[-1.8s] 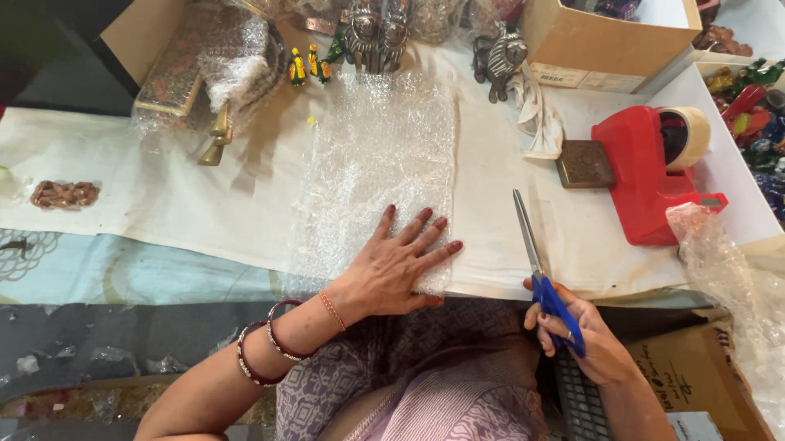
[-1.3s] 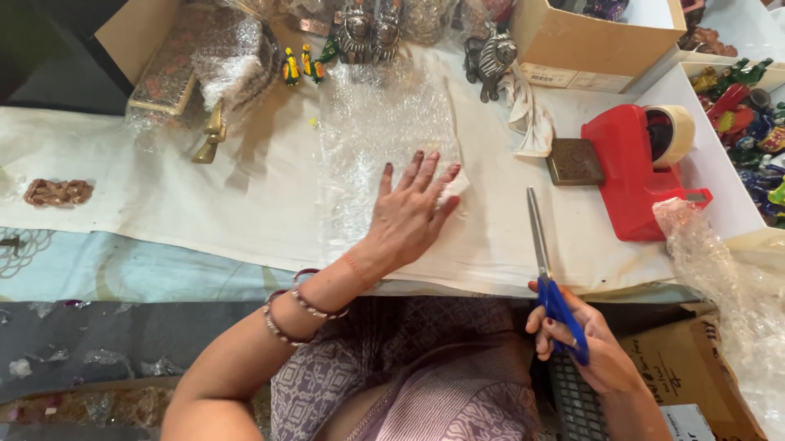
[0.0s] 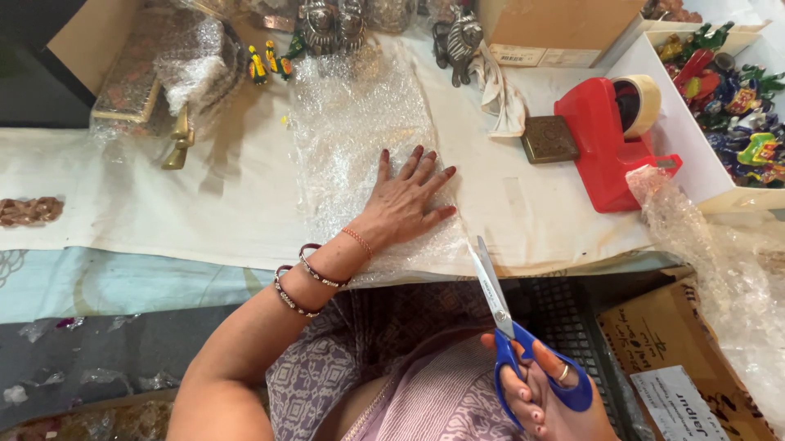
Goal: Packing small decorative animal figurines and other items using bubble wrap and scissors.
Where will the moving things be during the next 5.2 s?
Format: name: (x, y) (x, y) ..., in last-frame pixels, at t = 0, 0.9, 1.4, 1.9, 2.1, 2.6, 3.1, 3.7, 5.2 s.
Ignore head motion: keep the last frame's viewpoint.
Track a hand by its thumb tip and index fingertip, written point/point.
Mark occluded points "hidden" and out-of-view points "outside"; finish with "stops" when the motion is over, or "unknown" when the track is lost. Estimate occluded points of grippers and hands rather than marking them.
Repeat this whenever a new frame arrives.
blue-handled scissors: (507, 328) (491, 323) (491, 318) (491, 321) (488, 322) (489, 305) (481, 297) (475, 280) (492, 259)
left hand: (452, 211)/(452, 169) (452, 258)/(447, 239) (452, 251)/(445, 237) (453, 251)/(449, 243) (453, 251)/(452, 237) (452, 260)/(449, 251) (451, 261)/(448, 248) (448, 264)/(448, 256) (446, 273)/(442, 252)
right hand: (539, 345)/(487, 341) (524, 338)/(477, 339) (520, 333)/(473, 334) (520, 340)/(474, 341) (520, 341)/(474, 339) (516, 317)/(469, 317) (509, 315)/(465, 314) (503, 291)/(461, 296) (513, 273)/(474, 276)

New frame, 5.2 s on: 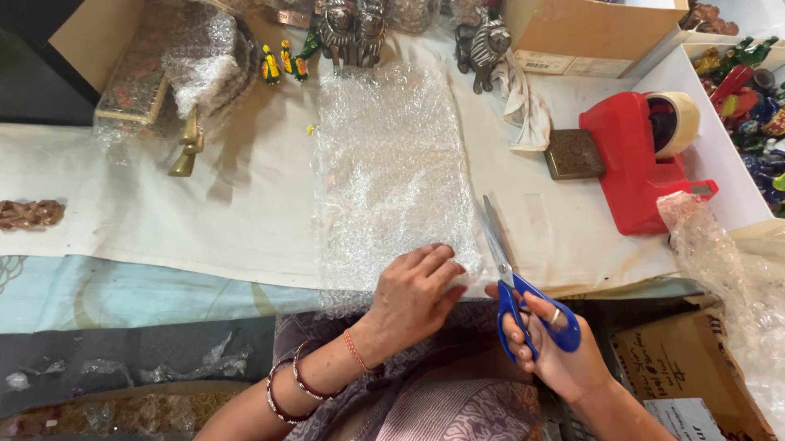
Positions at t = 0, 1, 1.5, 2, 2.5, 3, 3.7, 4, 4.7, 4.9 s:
blue-handled scissors: (508, 277) (525, 308) (502, 347) (504, 329) (498, 318) (499, 319) (494, 325) (490, 335) (494, 314) (491, 302)
left hand: (462, 292)/(458, 270) (385, 243)/(380, 239) (412, 236)/(403, 236) (453, 270)/(441, 233) (467, 273)/(466, 260) (461, 273)/(462, 262) (458, 266)/(455, 255) (466, 270)/(459, 263) stops
right hand: (530, 294)/(488, 293) (552, 332)/(504, 319) (540, 381)/(485, 362) (533, 355)/(485, 343) (528, 335)/(481, 332) (527, 341)/(480, 332) (517, 344)/(473, 340) (516, 355)/(471, 351) (516, 338)/(476, 328) (515, 327)/(474, 319)

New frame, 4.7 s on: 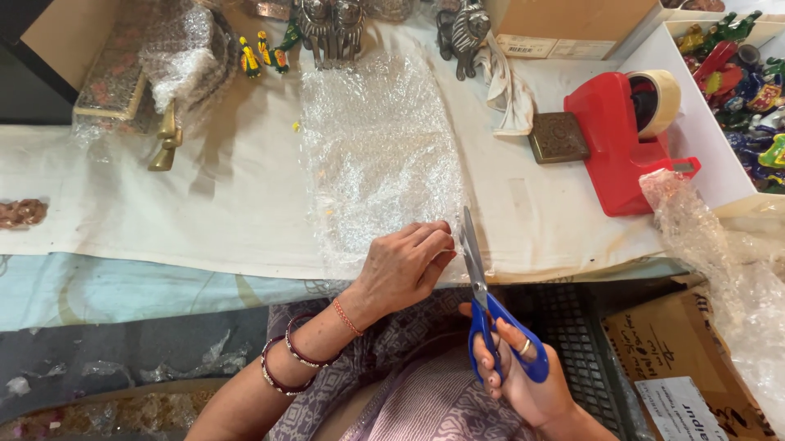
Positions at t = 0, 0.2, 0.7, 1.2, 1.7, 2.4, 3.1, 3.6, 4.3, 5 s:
blue-handled scissors: (482, 296) (479, 285) (482, 280) (476, 274) (480, 267) (480, 264) (482, 271) (482, 296) (476, 305) (622, 269)
left hand: (448, 255)/(445, 247) (448, 258)/(447, 248) (450, 263)/(447, 255) (448, 272)/(446, 263) (446, 274)/(446, 266) (448, 275)/(447, 267) (435, 250)/(440, 239) (425, 238)/(422, 218) (370, 194)/(364, 192) (440, 150)/(445, 136)
right hand: (503, 318)/(466, 311) (502, 307)/(462, 302) (503, 302)/(465, 296) (497, 289)/(460, 291) (501, 282)/(461, 285) (503, 277)/(481, 289) (501, 293)/(464, 286) (504, 322)/(465, 308) (498, 325)/(468, 312) (603, 308)/(574, 254)

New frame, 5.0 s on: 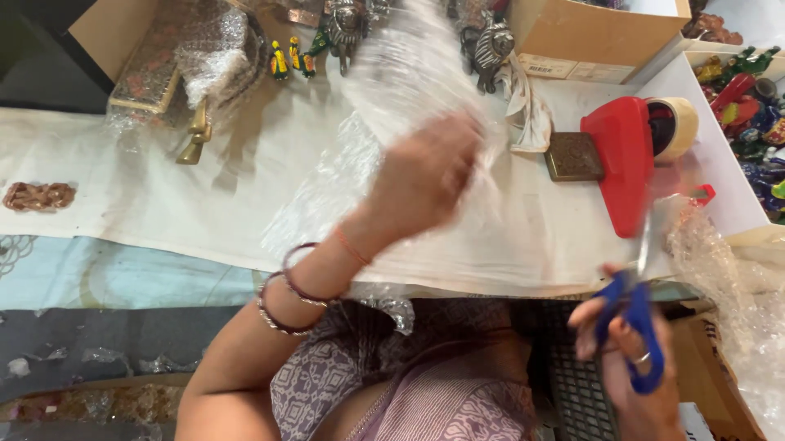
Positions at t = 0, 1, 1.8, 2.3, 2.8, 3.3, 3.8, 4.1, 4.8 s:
blue-handled scissors: (634, 288) (502, 168) (611, 115) (522, 247) (504, 266) (489, 240) (497, 266) (494, 265) (493, 248)
clear bubble wrap sheet: (399, 165) (416, 201) (429, 159) (435, 171) stops
left hand: (463, 161)/(470, 148) (375, 123)/(361, 91) (335, 74)/(332, 41) (439, 215)/(423, 151) (444, 233)/(425, 160) (445, 232)/(428, 160) (447, 233)/(432, 166) stops
right hand: (615, 325)/(586, 271) (481, 195)/(524, 166) (574, 141)/(614, 120) (529, 274)/(509, 246) (522, 283)/(495, 285) (500, 251)/(479, 261) (509, 282)/(486, 287) (503, 280)/(483, 282) (501, 260)/(484, 269)

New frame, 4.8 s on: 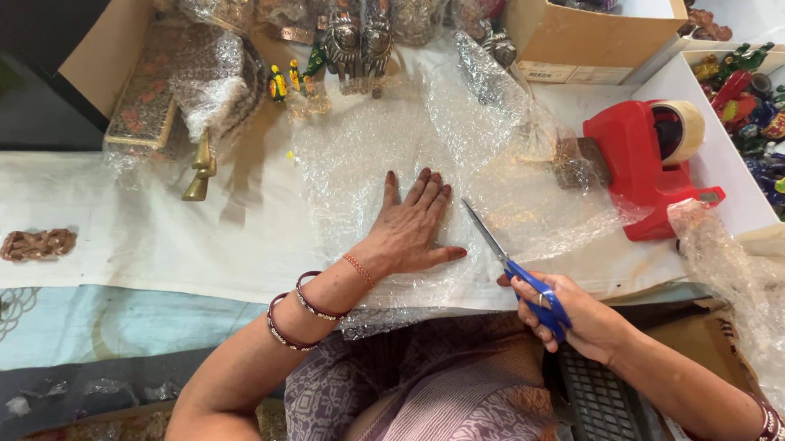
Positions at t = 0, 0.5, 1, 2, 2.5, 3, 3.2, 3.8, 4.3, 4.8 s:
blue-handled scissors: (510, 266) (507, 250) (505, 257) (503, 243) (506, 241) (501, 235) (499, 227) (497, 217) (493, 203) (486, 183)
right hand: (520, 279)/(501, 287) (515, 265)/(499, 272) (513, 277)/(500, 278) (508, 251)/(492, 261) (517, 251)/(495, 259) (505, 245)/(488, 255) (506, 238)/(488, 248) (503, 228)/(488, 240) (495, 212)/(484, 224) (489, 191)/(479, 205)

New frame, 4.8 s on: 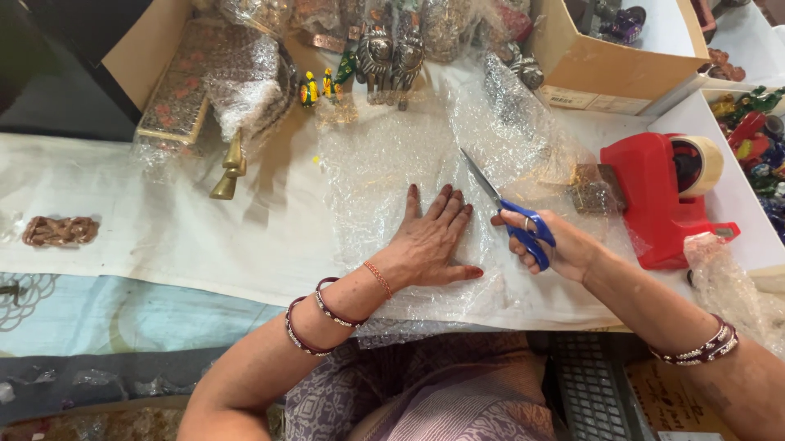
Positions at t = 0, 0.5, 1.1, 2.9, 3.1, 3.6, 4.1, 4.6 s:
blue-handled scissors: (503, 205) (501, 191) (495, 183) (473, 142) (472, 142) (469, 134) (469, 126) (478, 117)
clear bubble wrap sheet: (457, 198) (455, 197) (452, 197) (442, 193) (442, 193) (439, 193) (437, 193) (419, 199)
right hand: (506, 213)/(493, 226) (504, 199)/(492, 212) (497, 190)/(486, 204) (470, 147)/(470, 165) (470, 147)/(471, 165) (465, 138)/(466, 158) (464, 129)/(466, 151) (470, 123)/(472, 141)

